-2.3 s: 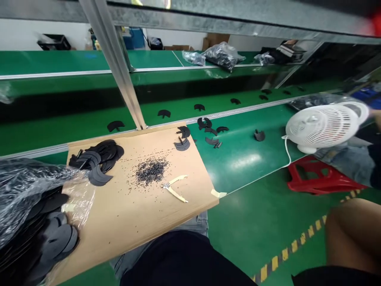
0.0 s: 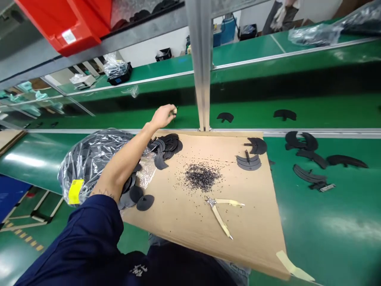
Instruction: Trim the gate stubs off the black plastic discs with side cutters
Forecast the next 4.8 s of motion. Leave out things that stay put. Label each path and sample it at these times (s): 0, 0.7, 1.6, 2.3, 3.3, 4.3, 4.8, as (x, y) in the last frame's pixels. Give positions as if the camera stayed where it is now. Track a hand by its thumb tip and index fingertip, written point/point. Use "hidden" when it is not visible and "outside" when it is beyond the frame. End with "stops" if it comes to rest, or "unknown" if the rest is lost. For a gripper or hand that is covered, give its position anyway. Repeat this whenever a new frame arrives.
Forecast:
black crescent part with stem: (173, 114) (199, 183) (204, 178) (205, 178) (201, 181) (193, 190) (191, 191)
black plastic disc: (145, 203) (146, 194) (150, 162) (194, 177) (192, 176) (188, 184) (188, 184)
left hand: (173, 116)/(176, 115) (145, 194)/(148, 187) (145, 166)/(148, 165) (186, 182)/(191, 183) (185, 179)/(187, 165) (193, 190)/(195, 176) (193, 190)/(195, 178)

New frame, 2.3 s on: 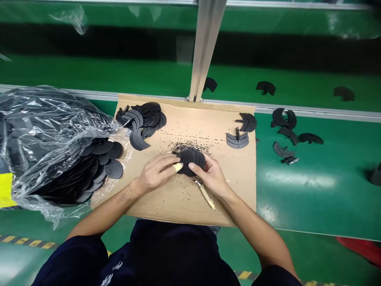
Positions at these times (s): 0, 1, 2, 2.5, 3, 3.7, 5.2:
yellow-handled side cutters: (204, 191) (204, 191) (204, 191) (204, 191) (204, 191) (199, 183) (200, 175)
black crescent part with stem: (197, 160) (193, 162) (183, 172) (182, 173) (182, 171) (168, 209) (174, 168)
black plastic disc: (187, 162) (186, 162) (181, 172) (181, 173) (179, 171) (167, 213) (173, 168)
left hand: (175, 166)/(182, 167) (176, 165)/(178, 148) (186, 177)/(190, 163) (186, 177)/(189, 165) (184, 173)/(188, 163) (179, 201)/(182, 200) (179, 172)/(183, 164)
right hand: (188, 163)/(186, 155) (188, 165)/(192, 162) (191, 172)/(183, 169) (188, 174)/(181, 172) (188, 175)/(189, 164) (181, 198)/(179, 196) (193, 177)/(195, 163)

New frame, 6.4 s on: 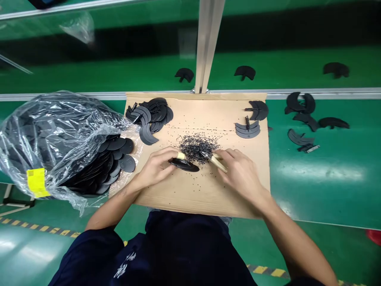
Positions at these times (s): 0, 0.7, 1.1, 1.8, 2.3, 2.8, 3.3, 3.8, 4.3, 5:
yellow-handled side cutters: (215, 161) (205, 166) (205, 170) (231, 163) (241, 175) (236, 177) stops
black crescent part with stem: (184, 164) (185, 164) (185, 170) (133, 68) (116, 81) stops
black plastic disc: (184, 165) (185, 166) (185, 171) (133, 68) (116, 81) stops
black crescent part with stem: (184, 75) (184, 75) (184, 75) (184, 75) (179, 72) (187, 174) (202, 172) (188, 173) (200, 175) (190, 186)
black plastic disc: (127, 164) (127, 164) (127, 164) (127, 164) (127, 164) (127, 164) (114, 145) (182, 170) (193, 173) (190, 188)
left hand: (175, 161)/(185, 157) (183, 163)/(187, 160) (186, 168)/(188, 164) (137, 76)/(136, 70) (172, 77)/(173, 72) (177, 167)/(180, 165) (125, 159)/(130, 160) (167, 177)/(178, 175) (176, 178)/(185, 174) (192, 192)/(195, 175)
right hand: (215, 162)/(211, 154) (204, 163)/(200, 156) (207, 163)/(201, 160) (226, 164)/(228, 154) (235, 177)/(244, 158) (192, 176)/(183, 158) (196, 167)/(199, 160) (182, 175)/(185, 171) (192, 175)/(194, 170) (199, 185)/(188, 182)

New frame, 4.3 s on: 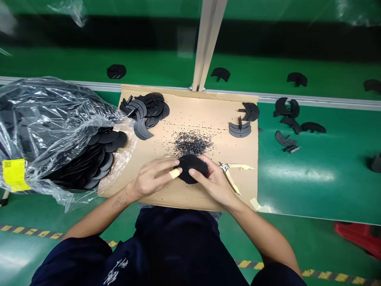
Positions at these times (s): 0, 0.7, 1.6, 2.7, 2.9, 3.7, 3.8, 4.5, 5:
yellow-handled side cutters: (233, 173) (233, 173) (233, 173) (198, 170) (199, 169) (203, 160) (204, 161) (192, 176) (205, 171)
black crescent part with stem: (195, 168) (184, 179) (184, 181) (173, 165) (173, 163) (176, 160) (184, 160) (186, 161) (183, 170)
black plastic disc: (189, 167) (185, 181) (184, 183) (173, 167) (173, 166) (176, 162) (184, 162) (186, 160) (183, 171)
left hand: (171, 172)/(181, 168) (187, 184)/(191, 167) (189, 188)/(192, 175) (181, 171)/(183, 162) (181, 171)/(184, 161) (180, 161)/(187, 156) (181, 159)/(189, 156) (183, 160)/(188, 158) (180, 169)/(186, 163)
right hand: (188, 168)/(189, 164) (194, 179)/(183, 176) (190, 181)/(182, 177) (196, 176)/(191, 158) (198, 174)/(192, 157) (200, 166)/(196, 154) (202, 165)/(199, 152) (195, 180)/(189, 170) (202, 176)/(198, 159)

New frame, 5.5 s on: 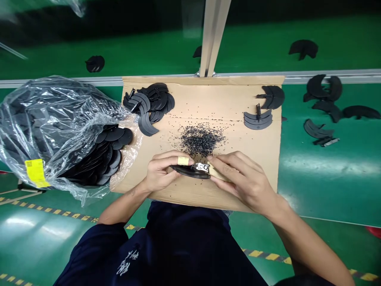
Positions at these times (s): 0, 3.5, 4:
yellow-handled side cutters: (211, 170) (242, 168) (242, 168)
black crescent part with stem: (190, 171) (79, 57) (79, 57)
black plastic disc: (190, 172) (79, 57) (79, 57)
black crescent part with stem: (198, 52) (169, 201) (193, 186)
left hand: (188, 168)/(196, 161) (169, 199)/(174, 201) (122, 140)/(127, 143)

